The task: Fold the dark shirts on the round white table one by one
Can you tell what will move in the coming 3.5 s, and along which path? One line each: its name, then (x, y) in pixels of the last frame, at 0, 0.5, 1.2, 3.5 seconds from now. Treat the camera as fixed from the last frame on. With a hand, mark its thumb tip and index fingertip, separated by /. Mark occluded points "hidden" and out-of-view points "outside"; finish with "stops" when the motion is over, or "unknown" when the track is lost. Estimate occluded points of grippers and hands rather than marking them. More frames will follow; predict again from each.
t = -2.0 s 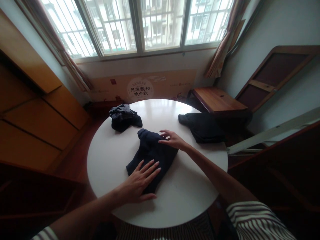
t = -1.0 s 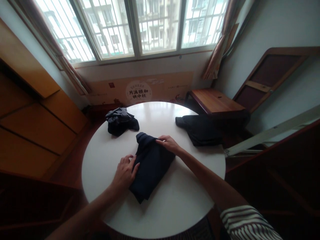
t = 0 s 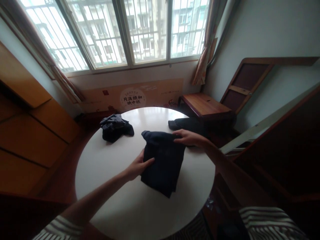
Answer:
navy blue shirt: (163, 160) (191, 128) (190, 129) (187, 129)
left hand: (154, 158)/(153, 146) (191, 130)/(189, 132) (192, 136)/(191, 144) unknown
right hand: (174, 142)/(171, 138) (191, 117)/(187, 115) (181, 118)/(179, 114) (166, 155)/(162, 150)

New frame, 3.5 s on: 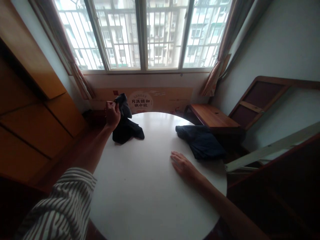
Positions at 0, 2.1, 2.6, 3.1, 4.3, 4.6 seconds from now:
dark gray polo shirt with white trim: hidden hidden (172, 161) (152, 157) (152, 171) (157, 173)
crumpled black shirt: (126, 132) (115, 134) stops

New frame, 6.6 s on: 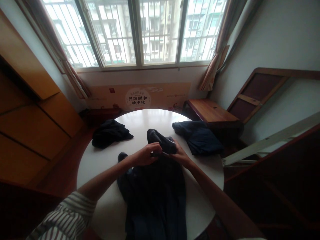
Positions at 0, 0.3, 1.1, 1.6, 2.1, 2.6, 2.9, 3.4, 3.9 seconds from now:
dark gray polo shirt with white trim: (155, 185) (157, 190) (154, 184) (153, 186) (151, 186) (152, 165) (155, 159) (153, 154) (152, 162)
left hand: (158, 156)/(160, 155) (162, 175)/(157, 170) (148, 147)/(145, 146) (144, 155)/(142, 139) (124, 145)/(121, 147) (114, 113)/(112, 109) (134, 138)/(138, 135) (119, 180)/(127, 169) (104, 200)/(107, 203)
right hand: (165, 154)/(166, 141) (167, 158)/(163, 149) (173, 149)/(176, 153) (173, 151)/(167, 143) (174, 149)/(170, 142) (170, 113)/(162, 108) (159, 131)/(154, 130) (183, 202)/(173, 200) unknown

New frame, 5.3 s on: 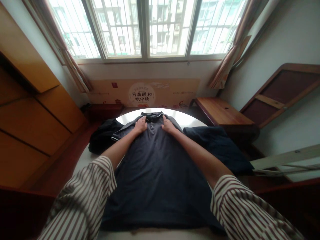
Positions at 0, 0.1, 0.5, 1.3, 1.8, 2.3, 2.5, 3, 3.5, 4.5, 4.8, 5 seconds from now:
dark gray polo shirt with white trim: (156, 167) (156, 167) (157, 166) (155, 169) (155, 171) (155, 167) (155, 169) (154, 170) (157, 176) stops
left hand: (147, 123)/(147, 116) (149, 127)/(151, 122) (134, 226)/(142, 200) (83, 218)/(95, 200) (86, 213)/(95, 207) (86, 224)/(87, 223) (85, 220)/(80, 225) (87, 212)/(75, 221) outside (103, 112)/(101, 113) (142, 132)/(141, 129) (152, 139)/(148, 131)
right hand: (162, 125)/(162, 116) (161, 135)/(160, 124) outside/(183, 203) (220, 225)/(205, 215) (208, 228)/(194, 215) (211, 213)/(200, 201) (219, 212)/(204, 200) (226, 211)/(211, 198) unknown

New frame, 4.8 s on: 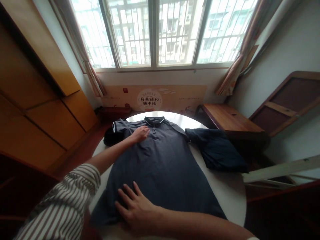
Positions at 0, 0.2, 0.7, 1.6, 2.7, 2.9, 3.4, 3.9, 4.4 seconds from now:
left hand: (148, 131)/(148, 129) (156, 138)/(154, 131) (156, 138)/(153, 131) unknown
right hand: (120, 230)/(116, 203) (113, 237)/(114, 224) (169, 138)/(171, 135) (183, 122)/(185, 120) (165, 120)/(167, 117) (165, 129)/(165, 123) (191, 222)/(183, 191) (235, 227)/(213, 211) outside

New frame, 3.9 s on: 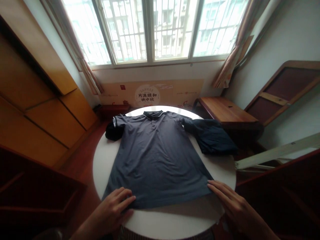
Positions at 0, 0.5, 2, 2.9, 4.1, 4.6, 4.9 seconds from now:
left hand: (130, 210)/(137, 198) (104, 207)/(119, 202) (140, 126)/(138, 127) (130, 117)/(129, 115) (145, 119)/(145, 118) (157, 131)/(152, 125) (157, 131)/(152, 125)
right hand: (225, 197)/(206, 186) (221, 215)/(208, 212) (139, 166)/(140, 167) (136, 173)/(139, 168) (144, 160)/(147, 160) unknown

